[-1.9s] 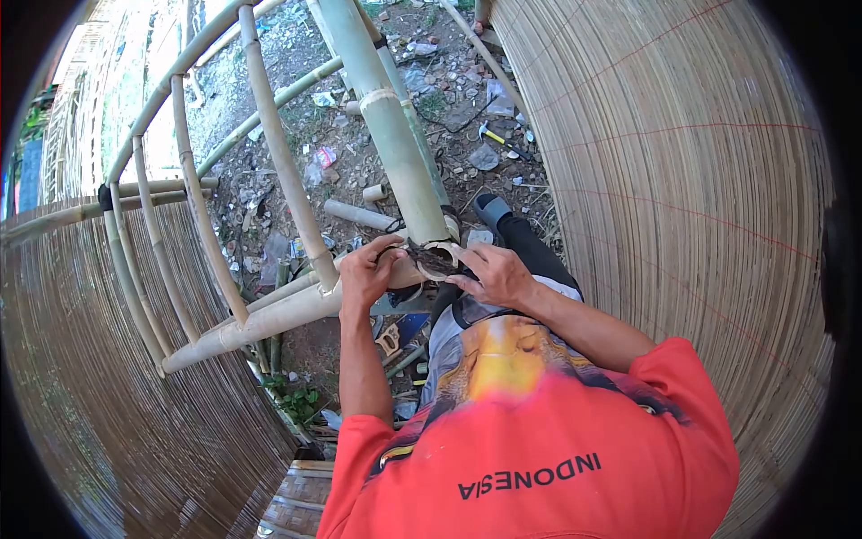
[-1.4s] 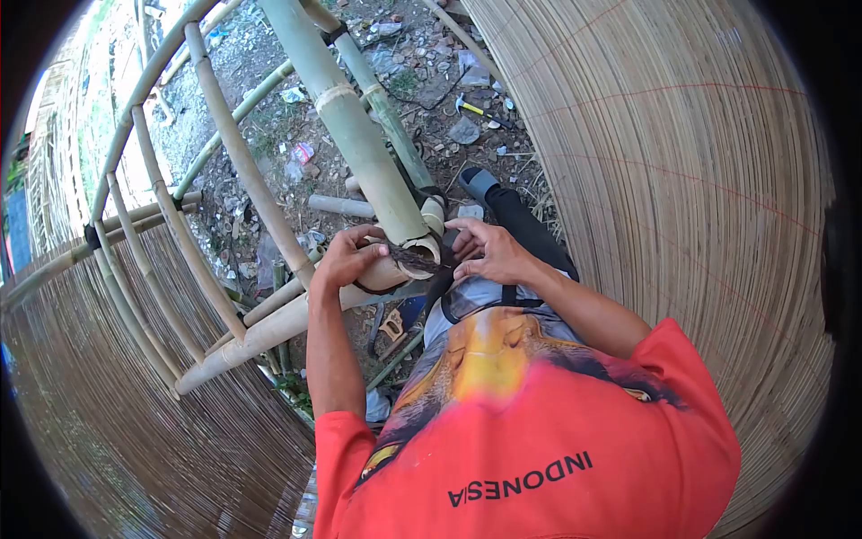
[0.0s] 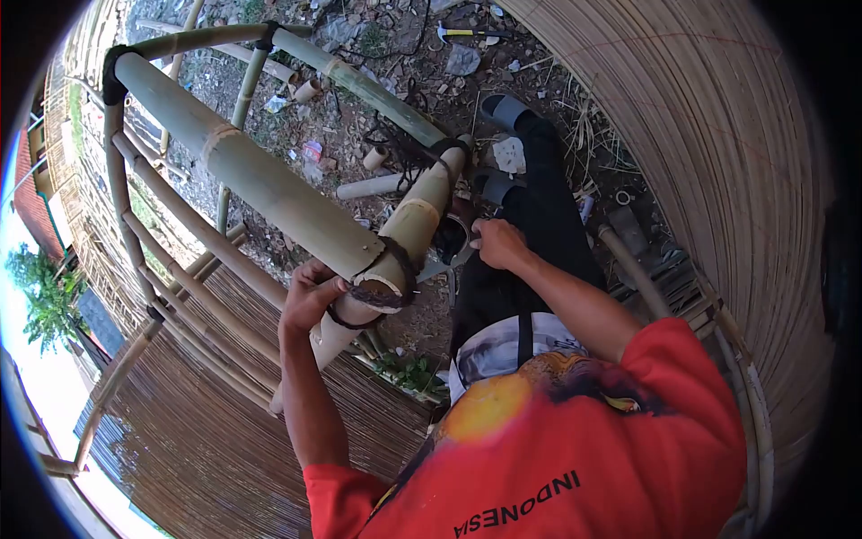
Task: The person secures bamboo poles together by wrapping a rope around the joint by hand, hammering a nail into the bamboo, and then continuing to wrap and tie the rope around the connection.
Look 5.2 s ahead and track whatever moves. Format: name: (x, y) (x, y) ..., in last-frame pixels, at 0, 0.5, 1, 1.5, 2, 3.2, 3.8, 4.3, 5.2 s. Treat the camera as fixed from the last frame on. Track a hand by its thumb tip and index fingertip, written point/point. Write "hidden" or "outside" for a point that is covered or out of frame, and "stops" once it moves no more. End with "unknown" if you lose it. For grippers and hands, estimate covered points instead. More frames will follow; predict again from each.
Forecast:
dark fiber rope: (401, 267) (353, 115) (349, 136) (544, 32) outside (339, 280) (352, 295) (373, 294) (324, 295)
left hand: (346, 281)/(349, 264) (345, 312)/(341, 292) (348, 296)/(343, 276) (347, 286)/(349, 264) (349, 284)/(348, 260) (349, 286)/(353, 270) (348, 290)/(352, 272) (356, 279)/(359, 261) (320, 272)/(338, 274)
right hand: (470, 247)/(475, 235) (391, 158)/(372, 146) (393, 146)/(386, 146) (635, 212)/(621, 167) unknown

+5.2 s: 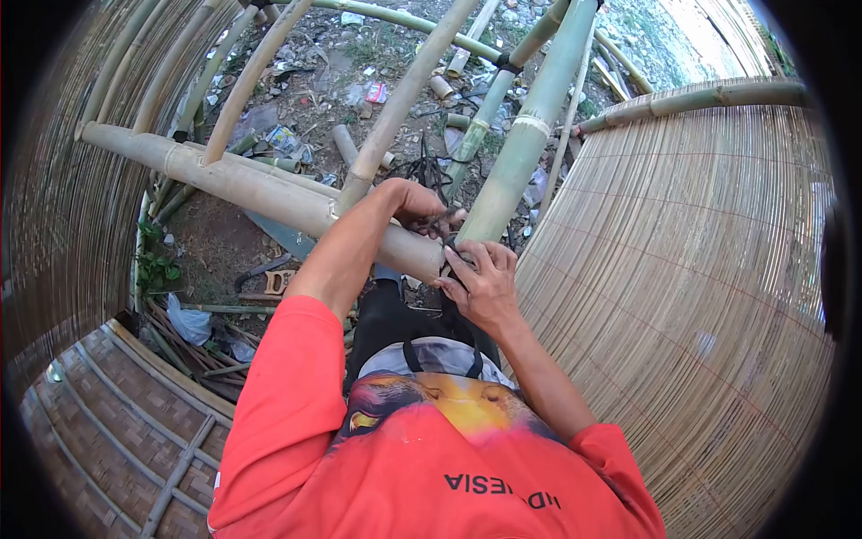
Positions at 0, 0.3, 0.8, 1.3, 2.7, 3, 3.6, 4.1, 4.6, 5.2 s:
dark fiber rope: (447, 240) (424, 188) (454, 273) (451, 290) (463, 294) (465, 297) (463, 289) (470, 295) stops
left hand: (460, 231)/(443, 236) (397, 186)/(396, 177) (439, 239)/(434, 210) (407, 282)/(412, 268) (427, 285)/(441, 288) (434, 289)/(439, 287) (434, 299)/(438, 292) (443, 303)/(445, 294) (449, 304)/(438, 287) (456, 306)/(450, 293)
right hand: (443, 284)/(451, 253) (442, 281)/(448, 251) (434, 282)/(432, 248) (435, 285)/(431, 255) (470, 368)/(465, 368) (487, 358)/(480, 359) (456, 358)/(457, 358) (487, 348)/(483, 352) (503, 349)/(492, 344) (514, 325)/(503, 323)

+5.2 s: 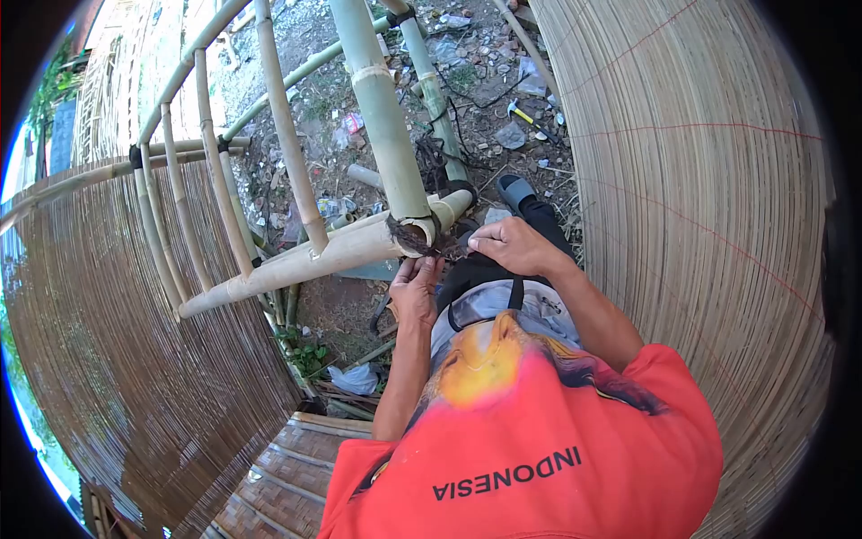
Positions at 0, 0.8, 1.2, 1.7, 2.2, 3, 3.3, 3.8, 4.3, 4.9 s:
dark fiber rope: (423, 240) (352, 187) (352, 186) (380, 228) (423, 240) (473, 227) (457, 243) (478, 232) (441, 220) (452, 235)
left hand: (429, 258)/(424, 249) (407, 249)/(370, 227) (399, 237)/(369, 224) (399, 228)/(378, 211) (407, 223)/(394, 212) (480, 224)/(487, 219) (468, 250)/(474, 241) (476, 244)/(482, 236) (353, 158)/(353, 162) (483, 230)/(474, 222)
right hand: (475, 245)/(476, 247) (389, 236)/(382, 224) (385, 239)/(378, 225) (364, 214)/(357, 196) (442, 266)/(444, 251) (446, 255)/(448, 246) stops

